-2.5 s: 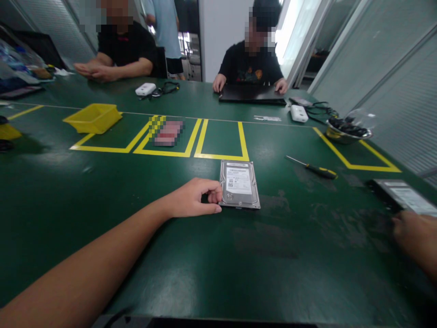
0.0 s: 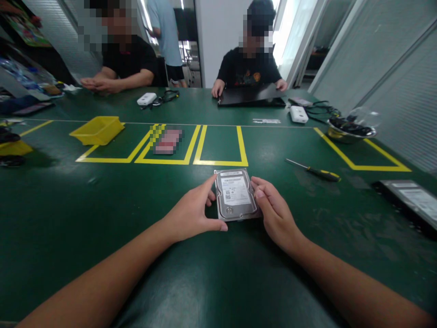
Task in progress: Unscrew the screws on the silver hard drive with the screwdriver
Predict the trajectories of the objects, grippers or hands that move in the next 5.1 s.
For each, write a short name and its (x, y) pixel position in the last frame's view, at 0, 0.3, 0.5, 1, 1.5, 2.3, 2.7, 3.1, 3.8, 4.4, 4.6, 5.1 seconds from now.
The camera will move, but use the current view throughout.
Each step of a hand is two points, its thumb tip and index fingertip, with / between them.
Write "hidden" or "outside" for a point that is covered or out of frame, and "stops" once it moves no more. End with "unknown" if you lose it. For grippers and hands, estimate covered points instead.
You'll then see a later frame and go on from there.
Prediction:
left hand: (228, 227)/(219, 173) (222, 229)/(223, 175) (218, 228)/(223, 180) (212, 227)/(225, 190) (212, 228)/(223, 192) (233, 203)/(227, 208) (265, 202)/(267, 202) (259, 207)/(262, 204) (241, 196)/(243, 194) (245, 201)/(247, 204) (246, 205)/(249, 208) (248, 217)/(251, 222)
right hand: (258, 191)/(252, 201) (259, 198)/(254, 209) (258, 201)/(255, 211) (256, 203)/(252, 214) (254, 202)/(251, 211) (251, 207)/(251, 213) (260, 198)/(258, 204) (260, 202)/(259, 211) (256, 209)/(242, 195) (245, 226)/(243, 203) (246, 225)/(242, 203) (260, 206)/(251, 203)

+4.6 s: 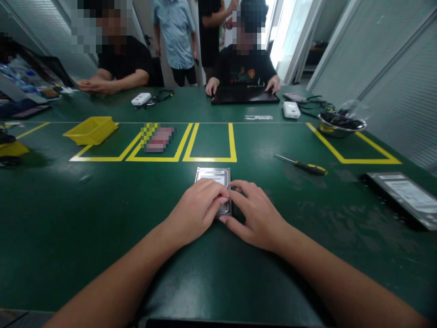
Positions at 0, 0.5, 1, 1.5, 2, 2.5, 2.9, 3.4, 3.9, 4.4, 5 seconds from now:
green and yellow screwdriver: (304, 165) (304, 165) (304, 165) (304, 165) (304, 165) (307, 166) (308, 165) (295, 150) (291, 150) (283, 150) (285, 169)
left hand: (224, 197)/(227, 200) (227, 209)/(230, 214) (231, 214)/(232, 220) (231, 217)/(232, 221) (230, 217)/(230, 220) stops
right hand: (225, 217)/(223, 196) (240, 198)/(231, 196) (241, 195)/(233, 195) (243, 193)/(236, 193) (293, 171)/(292, 168) (318, 172)/(315, 169) (313, 167)/(314, 166) (300, 160)/(304, 151) (296, 160)/(301, 150) (294, 153)/(294, 146) (316, 140)/(292, 151)

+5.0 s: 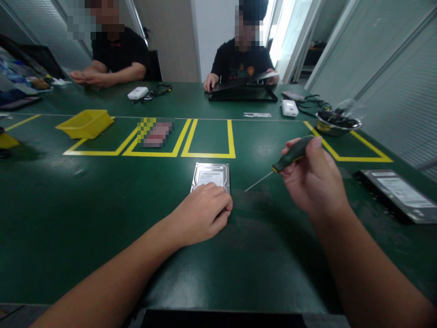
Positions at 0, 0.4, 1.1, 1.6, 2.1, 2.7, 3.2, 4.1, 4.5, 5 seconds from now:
green and yellow screwdriver: (285, 161) (274, 171) (255, 185) hidden hidden hidden hidden hidden hidden hidden
right hand: (315, 134)/(291, 145) (303, 144)/(281, 151) (268, 171)/(256, 168) (265, 175)/(255, 170) (266, 178)/(255, 171) (265, 179)/(255, 173) (265, 179)/(255, 173) (262, 182)/(253, 173) (255, 188)/(256, 167) (254, 190)/(258, 170)

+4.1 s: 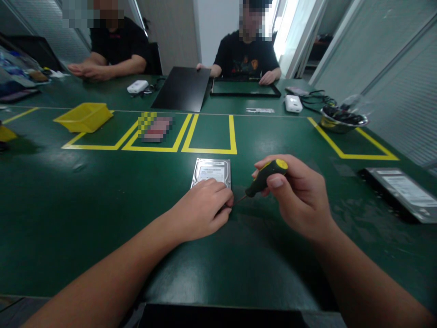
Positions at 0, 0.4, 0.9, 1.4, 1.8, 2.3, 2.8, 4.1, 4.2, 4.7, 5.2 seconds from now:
green and yellow screwdriver: (257, 186) (256, 185) (257, 187) (257, 186) (256, 186) (256, 185) (257, 186) (257, 188) (256, 187) (246, 186) (242, 187)
right hand: (267, 177)/(256, 168) (259, 183)/(260, 161) (258, 185)/(262, 164) (258, 186)/(262, 165) (257, 188)/(260, 166) (264, 187)/(271, 156) (266, 186)/(270, 162) (260, 188)/(265, 174) (260, 186)/(262, 171) (253, 178)/(251, 170) (254, 182)/(243, 170)

